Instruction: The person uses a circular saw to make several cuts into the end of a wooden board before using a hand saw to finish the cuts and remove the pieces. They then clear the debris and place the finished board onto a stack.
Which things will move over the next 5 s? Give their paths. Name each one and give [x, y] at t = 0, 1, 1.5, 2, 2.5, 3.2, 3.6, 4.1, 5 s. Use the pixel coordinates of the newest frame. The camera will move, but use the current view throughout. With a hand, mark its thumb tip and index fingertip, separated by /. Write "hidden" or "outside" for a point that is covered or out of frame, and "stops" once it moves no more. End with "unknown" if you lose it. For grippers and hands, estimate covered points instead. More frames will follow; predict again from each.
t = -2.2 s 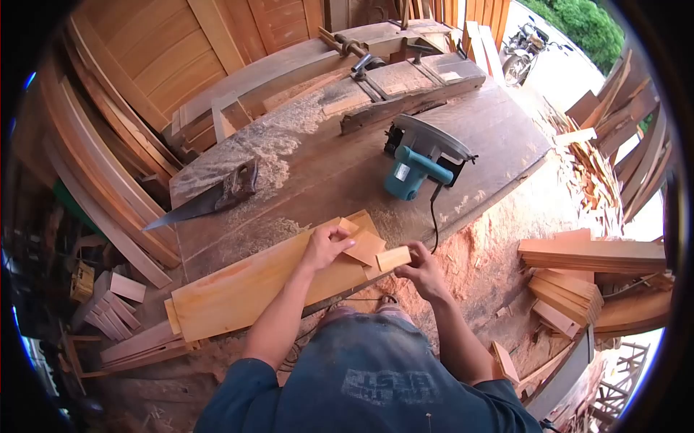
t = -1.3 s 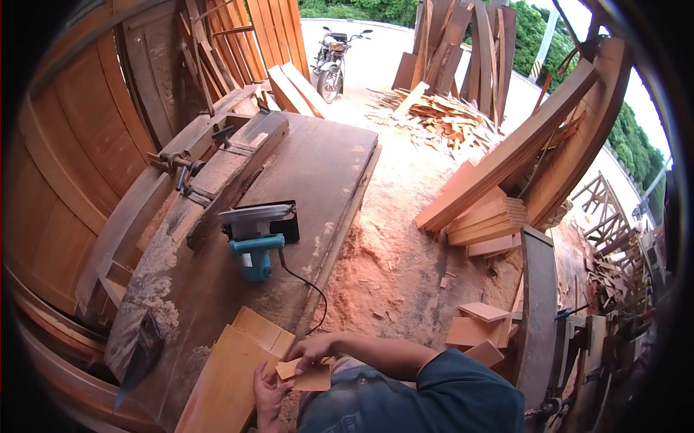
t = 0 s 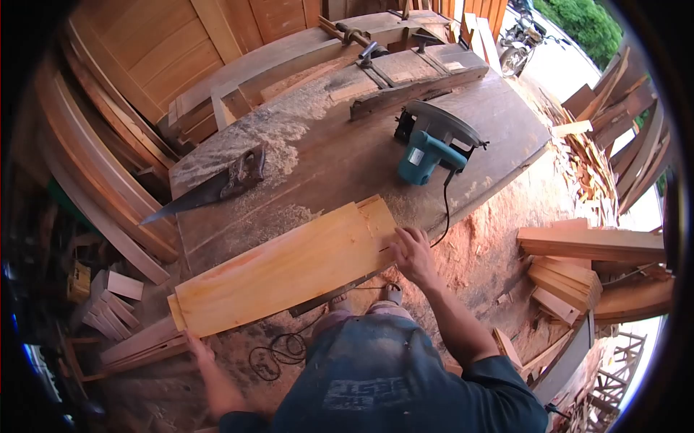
long yellow wooden board: [284, 268] [285, 268] [281, 241] [287, 259] [291, 261] [291, 258] [292, 257] [297, 256] [299, 255]
teal circular saw: [434, 144] [434, 144] [434, 144] [431, 142] [430, 142] [451, 267] [386, 286] [381, 284] [375, 277]
left hand: [183, 327]/[189, 326] [152, 324]/[157, 320] [166, 253]/[165, 265] [358, 247]/[330, 219] [217, 279]/[197, 278] [346, 223]/[327, 199] [348, 240]/[327, 197] [344, 250]/[327, 198] [341, 247]/[326, 198]
right hand: [394, 247]/[399, 230] [400, 221]/[403, 211] [380, 188]/[390, 185] [430, 165]/[437, 151] [433, 153]/[429, 138] [451, 280]/[453, 261] [368, 310]/[383, 294] [365, 301]/[378, 293] [360, 294]/[373, 288]

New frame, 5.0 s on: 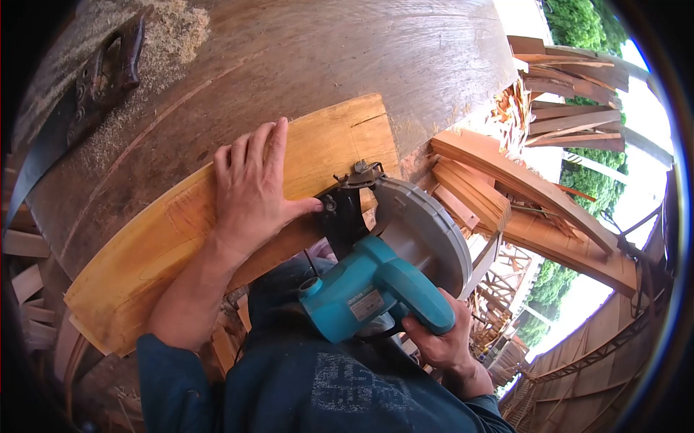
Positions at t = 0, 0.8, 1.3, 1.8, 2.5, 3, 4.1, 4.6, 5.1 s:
long yellow wooden board: [230, 222] [230, 223] [230, 223] [227, 224] [226, 224] [223, 225] [217, 235] stops
teal circular saw: [384, 265] [382, 260] [380, 256] [377, 250] [372, 235] [369, 226] [361, 198] [355, 179] [354, 165]
left hand: [312, 209]/[282, 119] [310, 206]/[282, 118] [308, 202]/[279, 117] [304, 192]/[278, 120] [298, 172]/[274, 120] [292, 153]/[271, 120] [232, 128]/[237, 141] [222, 123]/[236, 132] [218, 123]/[233, 136]
right hand: [401, 323]/[410, 305] [401, 322]/[411, 303] [401, 320]/[409, 299] [399, 314]/[408, 292] [398, 302]/[404, 278] [395, 292]/[402, 265] [393, 264]/[401, 250] [388, 245]/[398, 229] [385, 231]/[396, 214]

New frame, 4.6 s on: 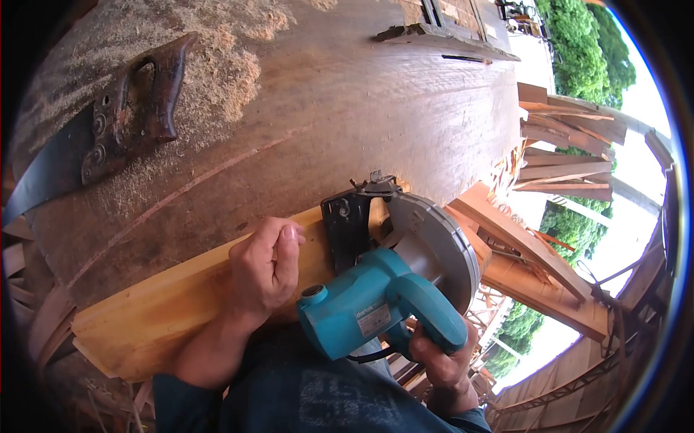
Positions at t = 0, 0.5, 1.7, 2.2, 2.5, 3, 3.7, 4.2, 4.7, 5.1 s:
long yellow wooden board: [239, 290] [238, 292] [237, 300] [230, 265] [220, 252] [220, 252] [220, 252] [220, 252] [220, 252] [200, 256]
teal circular saw: [386, 277] [387, 266] [383, 193] [493, 174] [482, 143] stops
thin yellow wood offcuts: hidden hidden hidden [396, 231] [396, 231] [399, 237] [384, 302] hidden hidden hidden
left hand: [286, 228]/[295, 232] [282, 226]/[291, 234] [251, 240]/[275, 231] [312, 234]/[300, 220] [380, 248]/[371, 198] [419, 257]/[430, 217] [406, 299]/[408, 277] [266, 339]/[264, 335] [139, 383]/[135, 372] [89, 362]/[87, 356]
right hand: [413, 342]/[419, 329] [414, 335]/[420, 320] [435, 251]/[435, 209] [518, 214]/[521, 201] [502, 187]/[509, 170] [432, 259]/[440, 235] [412, 304]/[400, 285] [550, 238]/[547, 231] [459, 229]/[453, 221] [395, 226]/[396, 212]

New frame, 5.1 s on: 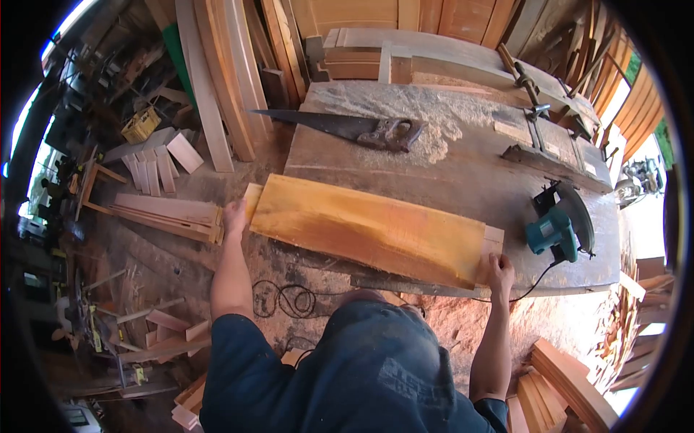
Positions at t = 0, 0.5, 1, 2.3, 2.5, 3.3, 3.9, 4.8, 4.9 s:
long yellow wooden board: [369, 229] [362, 207] [349, 202] [369, 197] [351, 183] [375, 196] stops
hand saw with wooden handle: [349, 127] [349, 127] [349, 127] [557, 241] [562, 272] [491, 309] [479, 333] [484, 300] [476, 327]
left hand: [243, 198]/[236, 204] [213, 178]/[226, 180] [211, 179]/[221, 184] [492, 203]/[478, 197] [483, 209]/[479, 205] [494, 198]/[473, 199] [496, 203]/[472, 202] [498, 207]/[476, 203] [493, 201]/[473, 197]
right hand: [492, 256]/[496, 257] [533, 219]/[509, 219] [421, 145]/[425, 137] [531, 351]/[544, 342] [519, 377]/[535, 367] [475, 410]/[494, 389] [466, 430]/[482, 405] [476, 393]/[494, 375] [458, 422]/[477, 405]

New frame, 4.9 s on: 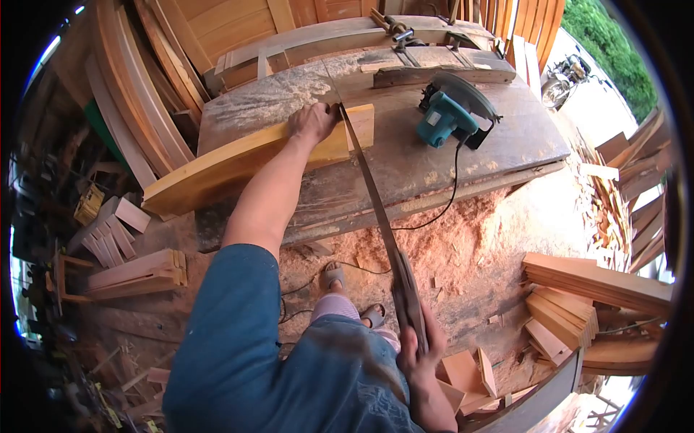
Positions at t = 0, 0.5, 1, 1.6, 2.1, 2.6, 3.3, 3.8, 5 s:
long yellow wooden board: [258, 157] [260, 157] [257, 158] [263, 156] [263, 151] [268, 147] [273, 146] [271, 149] [228, 170]
hand saw with wooden handle: [383, 222] [378, 205] [367, 164] [379, 206] [395, 264] [388, 270] [394, 272] [378, 232] [334, 121]
left hand: [338, 105]/[327, 115] [339, 105]/[327, 117] [338, 125]/[328, 111] [345, 140]/[333, 111] [344, 134]/[335, 104] [347, 134]/[334, 103] [347, 133]/[337, 104] [344, 133]/[333, 108] [342, 129]/[337, 111]
right hand: [406, 329]/[422, 302] [399, 303]/[415, 275] [378, 238]/[398, 209] [389, 289]/[411, 261] [417, 389]/[433, 362] [404, 364]/[421, 339] [419, 392]/[437, 365] [400, 353]/[419, 324] [415, 195]/[405, 183]

